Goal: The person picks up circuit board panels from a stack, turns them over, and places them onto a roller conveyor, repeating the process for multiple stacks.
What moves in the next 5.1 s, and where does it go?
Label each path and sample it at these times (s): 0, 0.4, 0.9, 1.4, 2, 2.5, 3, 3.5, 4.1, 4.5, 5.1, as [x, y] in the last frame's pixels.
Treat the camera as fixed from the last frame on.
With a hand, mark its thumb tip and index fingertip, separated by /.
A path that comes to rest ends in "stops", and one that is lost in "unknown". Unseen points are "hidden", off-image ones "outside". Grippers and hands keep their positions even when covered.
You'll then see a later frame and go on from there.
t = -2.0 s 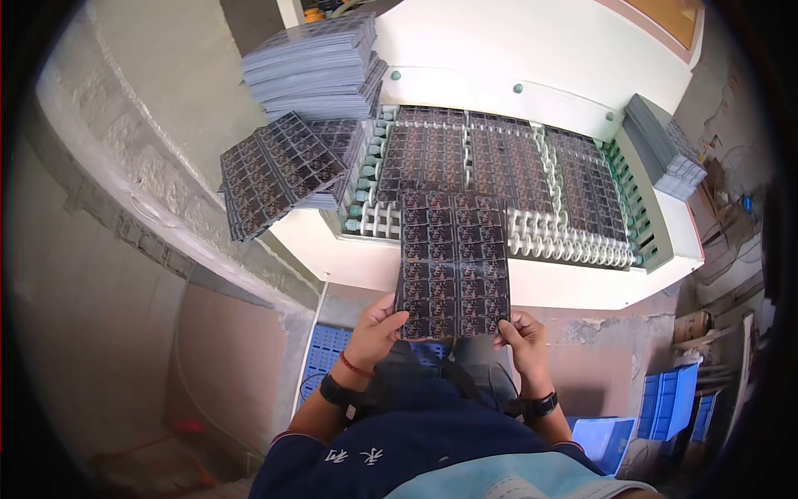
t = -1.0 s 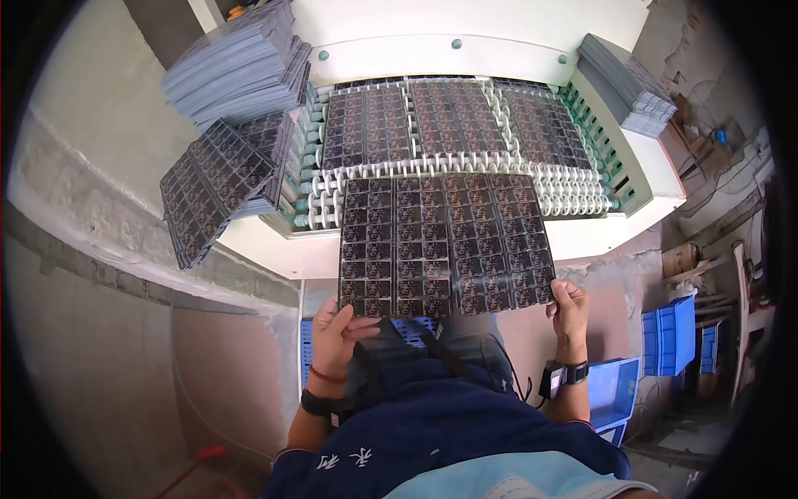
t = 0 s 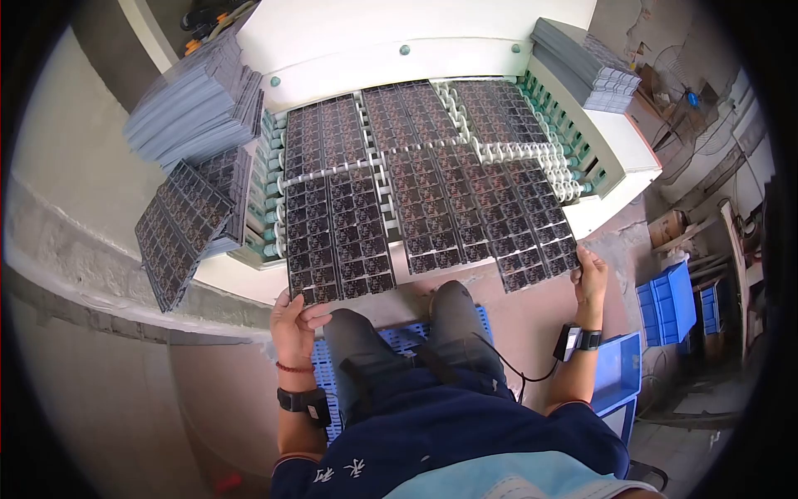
bunch of dark circuit board panels: [436, 210] [442, 197] [417, 142] stops
bunch of dark circuit board panels: [181, 230] [181, 230] [181, 230] [176, 230] [181, 223] [252, 224] [377, 269] [370, 271] [365, 269] [359, 271] [382, 257]
left hand: [298, 297]/[303, 285] [278, 300]/[288, 290] [155, 323]/[173, 297] [153, 300]/[162, 282] [158, 293]/[168, 282] [204, 340]/[224, 301] [334, 337]/[343, 308] [328, 331]/[338, 306] [326, 330]/[336, 307] unknown
right hand: [580, 246]/[575, 255] [600, 223]/[593, 233] [603, 240]/[591, 247] [275, 187]/[286, 189] [204, 216]/[231, 194] [315, 223]/[322, 223] [445, 305]/[454, 300] [432, 307]/[443, 300] [427, 306]/[438, 298] [420, 309]/[428, 300] [486, 277]/[483, 284]

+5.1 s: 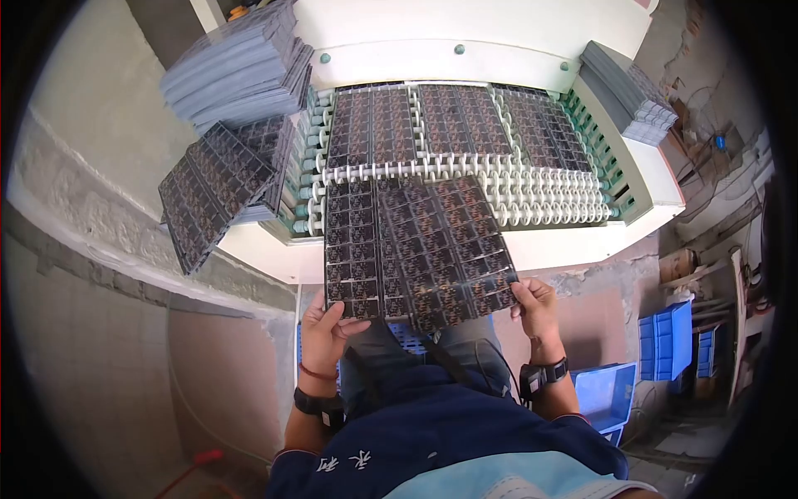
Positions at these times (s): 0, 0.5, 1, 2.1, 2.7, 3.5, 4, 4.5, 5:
bunch of dark circuit board panels: [420, 249] [450, 221] [480, 204] [465, 143] stops
bunch of dark circuit board panels: [212, 191] [212, 191] [212, 191] [222, 179] [224, 178] [356, 228] [404, 248] [399, 252] [401, 254]
left hand: [342, 306]/[343, 283] [330, 283]/[330, 262] [306, 278]/[327, 274] [177, 265]/[192, 251] [186, 261]/[193, 257] [307, 328]/[321, 293] [360, 324]/[373, 299] [357, 323]/[368, 299] unknown
right hand: [516, 284]/[512, 290] [541, 255]/[536, 261] [614, 265]/[608, 267] [388, 186]/[394, 196] [253, 178]/[280, 155] [440, 277]/[447, 269] [469, 300]/[481, 292] [460, 302]/[471, 295] [458, 304]/[469, 295]

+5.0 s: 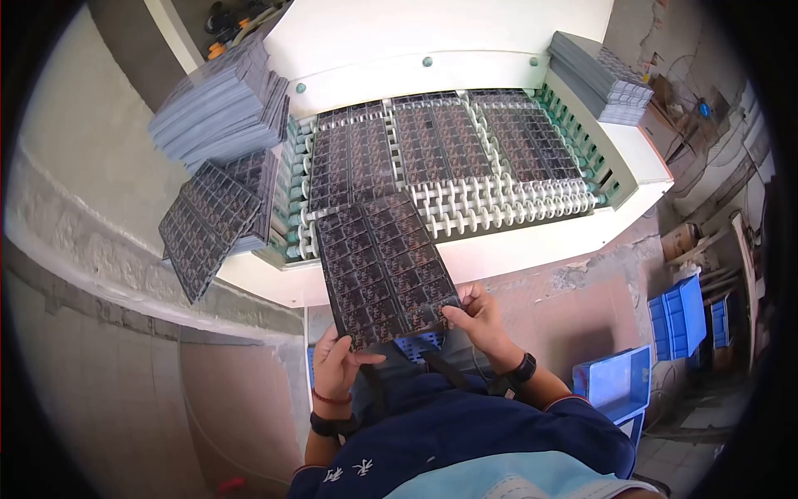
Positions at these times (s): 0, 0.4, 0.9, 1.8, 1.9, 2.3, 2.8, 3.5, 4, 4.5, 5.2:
bunch of dark circuit board panels: [385, 268] [385, 268] [380, 261] [426, 229] [434, 225] [455, 206] [416, 144] stops
bunch of dark circuit board panels: [208, 225] [208, 225] [208, 225] [208, 225] [208, 225] [208, 225] [208, 225] [207, 220] [210, 219] [285, 230] [383, 259]
right hand: [446, 310]/[456, 300] [444, 311]/[454, 302] [448, 292]/[449, 295] [535, 252]/[531, 257] [557, 256]/[552, 260] [605, 237]/[601, 240] [574, 250]/[567, 261] [244, 199]/[262, 184] [250, 206]/[270, 193] [368, 242]/[374, 239] [459, 301]/[458, 302]

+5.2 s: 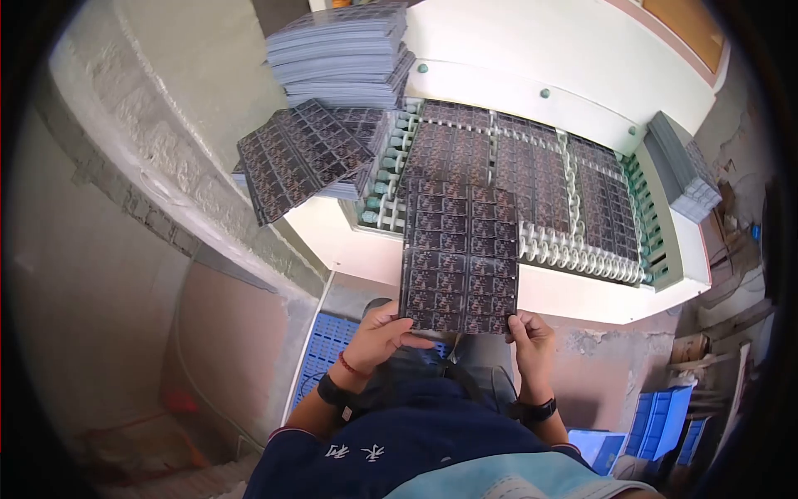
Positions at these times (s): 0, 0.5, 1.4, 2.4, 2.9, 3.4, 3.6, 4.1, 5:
bunch of dark circuit board panels: [460, 254] [464, 263] [479, 265] [526, 243] [532, 174] stops
bunch of dark circuit board panels: [301, 155] [301, 155] [301, 155] [301, 155] [301, 155] [301, 155] [304, 152] [316, 166] [428, 170]
left hand: [411, 322]/[427, 302] [408, 319]/[423, 308] [380, 299]/[391, 295] [370, 264]/[380, 261] [332, 258]/[355, 256] [242, 215]/[274, 204] [254, 209]/[275, 200] [262, 236]/[271, 233] [258, 197]/[271, 198]
right hand: [514, 317]/[512, 318] [508, 324]/[509, 323] [557, 322]/[552, 324] [620, 322]/[615, 324] [644, 312]/[636, 315] [627, 283]/[618, 287] [540, 240]/[535, 249] [373, 162]/[381, 172] [502, 205]/[498, 209]

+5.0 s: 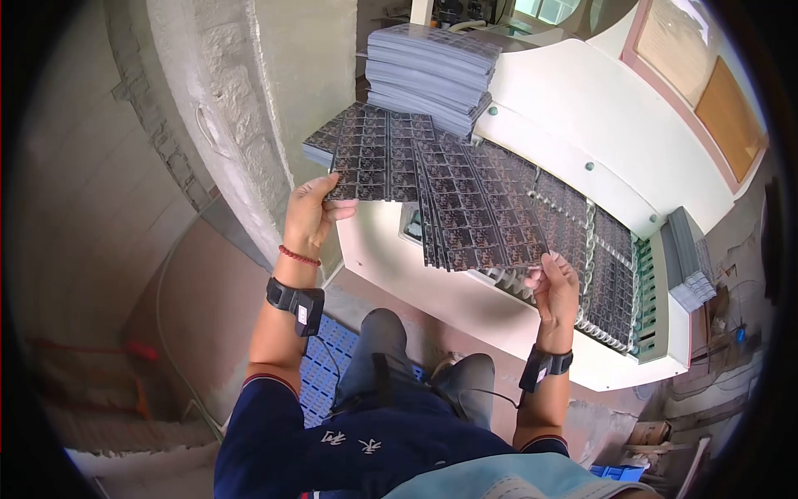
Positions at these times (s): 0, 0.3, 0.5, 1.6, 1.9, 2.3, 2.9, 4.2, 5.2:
bunch of dark circuit board panels: [480, 206] [502, 238] [503, 239] [508, 303] [526, 308] [540, 308] [553, 297] [592, 228] [592, 228]
bunch of dark circuit board panels: [380, 153] [385, 155] [385, 155] [385, 155] [385, 155] [385, 155] [385, 155] [390, 156] [540, 294]
stack of dark circuit board panels: hidden hidden hidden hidden hidden hidden hidden [337, 137] [397, 152]
left hand: [333, 178]/[343, 183] [359, 226]/[406, 230] [427, 269]/[458, 263] [449, 331]/[463, 316] [431, 320]/[444, 308] [414, 302]/[428, 292] [419, 282]/[429, 273] [323, 186]/[351, 199] [451, 213]/[439, 189]
right hand: [546, 255]/[542, 257] [558, 298]/[556, 298] [555, 304]/[552, 302] [530, 365]/[526, 366] [568, 380]/[564, 380] [573, 374]/[569, 373] [600, 377]/[593, 378] [642, 369]/[634, 367] [567, 354]/[559, 362]

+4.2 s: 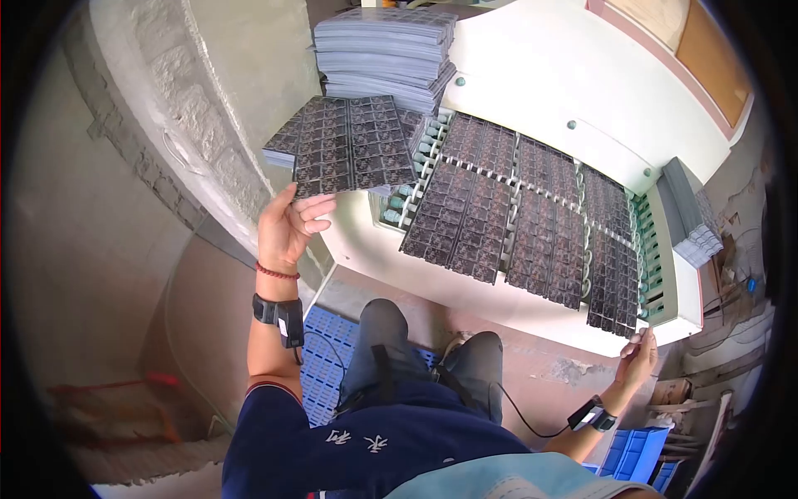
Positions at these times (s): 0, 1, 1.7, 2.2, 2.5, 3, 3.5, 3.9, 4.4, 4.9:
bunch of dark circuit board panels: [352, 143] [530, 263] [531, 260] [533, 264] [521, 260] [526, 263] [540, 264] [547, 280] [488, 273] [497, 273]
dark circuit board panel: hidden [350, 133] [343, 143] [329, 140] [343, 141] [358, 145] [377, 162] [485, 257] [490, 272] [499, 270]
stack of dark circuit board panels: [289, 135] [345, 138] [338, 149] [323, 145] [331, 146] [338, 144] stops
left hand: [283, 185]/[313, 194] [408, 191]/[391, 168] [301, 199]/[299, 183] [260, 179]/[261, 174] [296, 194]/[276, 180] [308, 219]/[311, 216] [328, 234]/[346, 232] [423, 312]/[433, 321] [426, 309]/[430, 315] [432, 286]/[445, 287]
right hand: [651, 332]/[642, 331] [566, 325]/[558, 334] [569, 323]/[560, 329] [569, 325]/[560, 333] [562, 320]/[554, 326] [563, 320]/[555, 325] [576, 327]/[567, 332] [583, 338]/[572, 341] [526, 329]/[520, 330] [535, 330]/[532, 330]

